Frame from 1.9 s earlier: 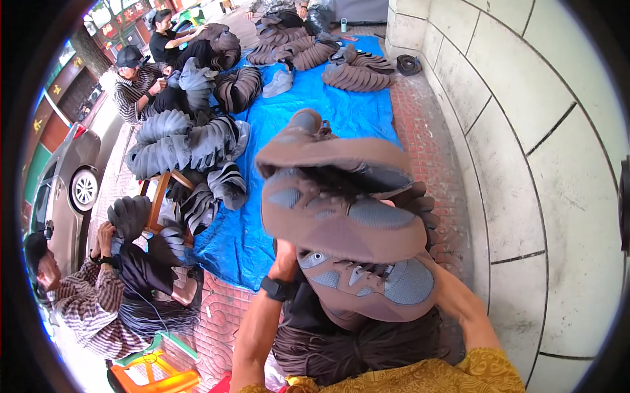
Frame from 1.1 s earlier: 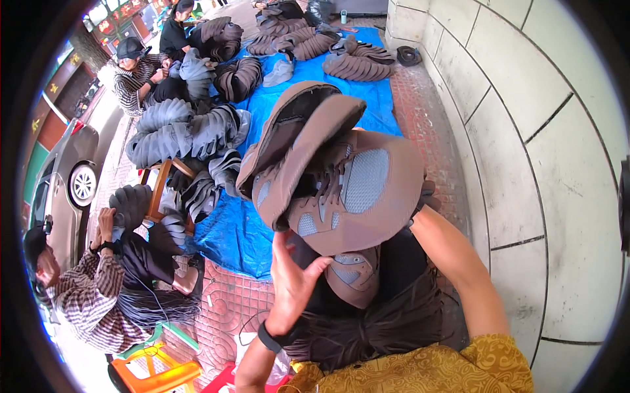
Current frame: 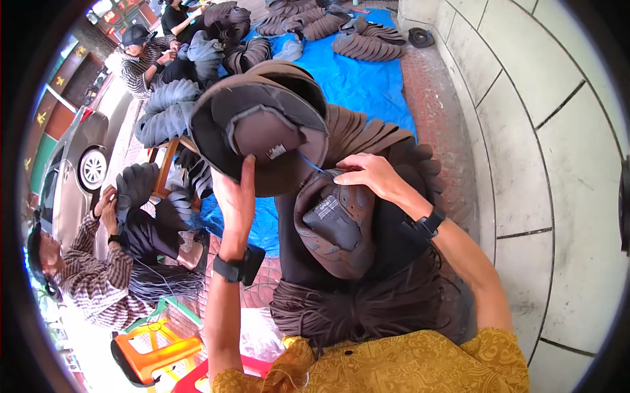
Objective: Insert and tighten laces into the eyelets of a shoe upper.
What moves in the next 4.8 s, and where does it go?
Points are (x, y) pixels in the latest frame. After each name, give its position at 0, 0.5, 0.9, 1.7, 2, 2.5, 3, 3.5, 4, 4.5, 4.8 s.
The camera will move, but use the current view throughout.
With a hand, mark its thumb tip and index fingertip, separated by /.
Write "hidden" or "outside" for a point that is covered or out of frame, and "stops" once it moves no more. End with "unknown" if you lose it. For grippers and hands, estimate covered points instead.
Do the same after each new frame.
stack of brown shoe uppers: (261, 130) (263, 99) (287, 62) (358, 85) (345, 93) stops
brown and grey shoe upper: (335, 224) (325, 226) (307, 230) (352, 228) (347, 226) stops
dark brown shoelace: hidden hidden hidden hidden hidden hidden (486, 257) (397, 261) (364, 289) (364, 248) (357, 243)
left hand: (249, 161)/(230, 148) (239, 113)/(229, 107) (234, 42)/(227, 49) (314, 114)/(298, 85) (262, 145)/(258, 125) (360, 325)/(367, 318) (401, 330)/(398, 323) (367, 285)/(375, 281) (359, 287)/(362, 295) (357, 300)/(365, 278) (348, 302)/(356, 282)
right hand: (340, 181)/(343, 165) (344, 196)/(342, 173) (361, 199)/(346, 163) (405, 192)/(397, 177) (425, 221)/(424, 212) (408, 285)/(408, 282) (545, 191)/(545, 185) (428, 257)/(419, 215) (367, 291)/(362, 280) (371, 250)/(383, 246) (368, 244)/(376, 244)

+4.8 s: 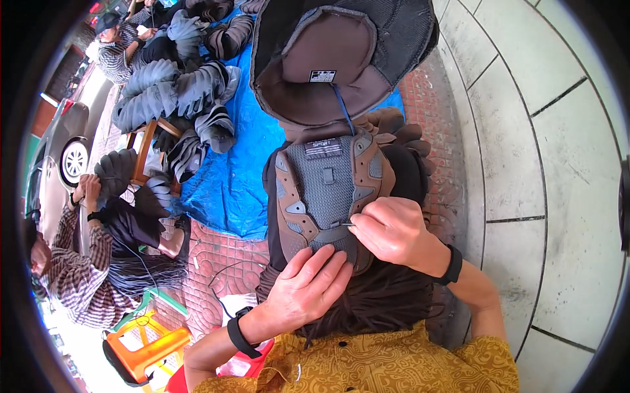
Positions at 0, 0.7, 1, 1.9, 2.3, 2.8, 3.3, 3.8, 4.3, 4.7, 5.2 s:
brown and grey shoe upper: (332, 204) (328, 207) (329, 205) (334, 207) (333, 209) (333, 211) (333, 211) (332, 211) (332, 213) (330, 160) (336, 211)
dark brown shoelace: (346, 225) (341, 222) (343, 220) (346, 221) (346, 224) (347, 225) (340, 229) (334, 229) (326, 235) (317, 232) (304, 228)
left hand: (337, 289)/(345, 268) (295, 254)/(312, 226) (312, 243)/(316, 218) (318, 252)/(324, 225) (317, 255)/(322, 225) (318, 259)/(322, 227) (319, 261)/(322, 231) (317, 260)/(320, 230) (320, 259)/(323, 230) (301, 255)/(299, 234) (192, 249)/(204, 238)
right hand: (358, 226)/(367, 227) (348, 221)/(355, 217) (352, 223)/(357, 214) (354, 218)/(361, 210) (352, 224)/(360, 216) (361, 224)/(370, 225) (355, 232)/(357, 228) (354, 225)/(347, 218) (339, 238)/(333, 227) (251, 289)/(257, 267) (366, 234)/(359, 198)

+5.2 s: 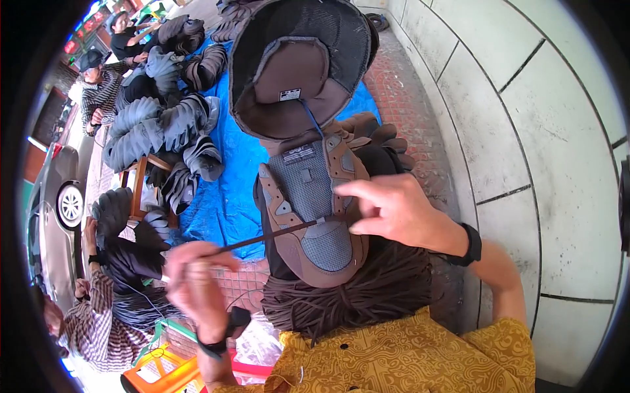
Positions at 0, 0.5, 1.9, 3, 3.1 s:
dark brown shoelace: (290, 230) (304, 220) (521, 251) (408, 335) (383, 336)
right hand: (350, 229)/(337, 196) (420, 180)/(422, 179) unknown

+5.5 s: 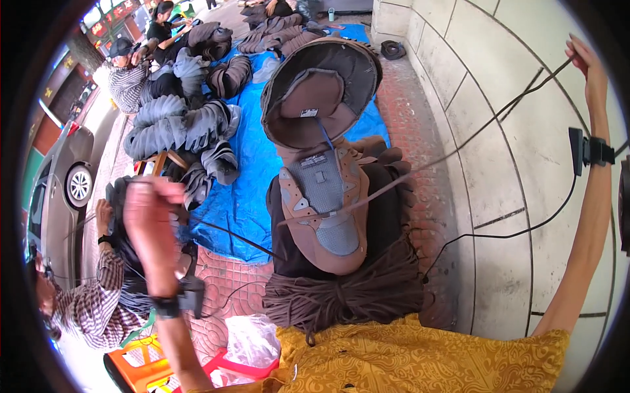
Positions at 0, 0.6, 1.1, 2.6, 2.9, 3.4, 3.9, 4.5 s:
brown and grey shoe upper: (325, 206) (325, 206) (311, 212) (313, 213) (310, 213) (311, 213) (314, 214) (318, 216)
dark brown shoelace: (330, 213) (315, 217) (316, 226) (314, 229) (311, 225) (309, 224) (302, 227) (301, 231)
left hand: (143, 183)/(162, 178) (220, 214)/(225, 208) (306, 237)/(304, 230) (306, 236)/(296, 224) (300, 241)/(290, 229) (293, 246)/(287, 231) (304, 247)/(292, 230) (302, 247)/(289, 239)

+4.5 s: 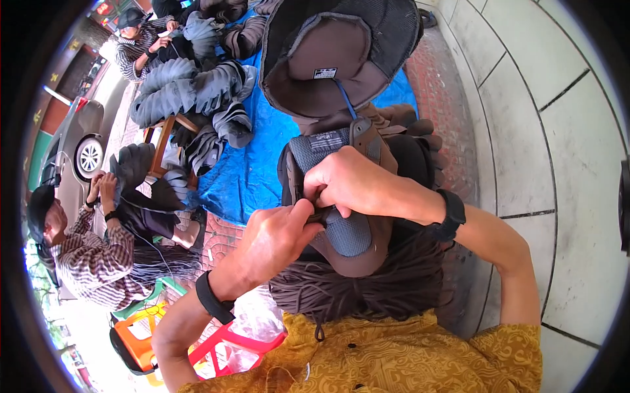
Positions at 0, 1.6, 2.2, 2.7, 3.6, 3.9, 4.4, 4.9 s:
brown and grey shoe upper: (343, 201) (343, 199) (340, 191) (348, 190) (354, 186) stops
dark brown shoelace: (319, 211) (325, 195) (325, 185) (347, 196) (365, 195) (368, 192) (356, 177) (350, 184)
left hand: (318, 230)/(304, 220) (321, 224)/(312, 215) (330, 189)/(331, 194) (347, 186)/(342, 190) (362, 184)/(346, 191) (367, 180)/(351, 190) (357, 186)/(352, 197) (345, 182)/(347, 187)
right hand: (322, 204)/(316, 202) (328, 172)/(323, 165) (362, 198)/(353, 194) (374, 205)/(379, 197) (370, 200)/(381, 199) (375, 200)/(385, 204) (369, 197)/(362, 166) (369, 189)/(375, 187)

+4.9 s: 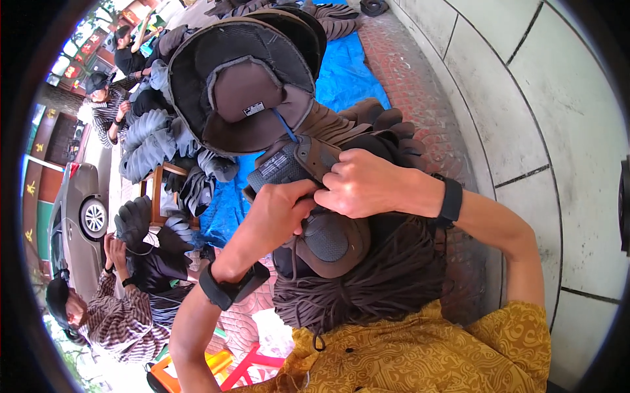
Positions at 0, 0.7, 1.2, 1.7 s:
dark brown shoelace: (313, 200) (307, 212) (308, 198) (299, 195)
left hand: (307, 200)/(312, 203) (297, 203)/(297, 201) (307, 203)/(312, 202) (305, 199)/(311, 203)
right hand: (334, 200)/(339, 196) (331, 212)/(337, 197) (315, 201)/(319, 194) (304, 194)/(302, 183)

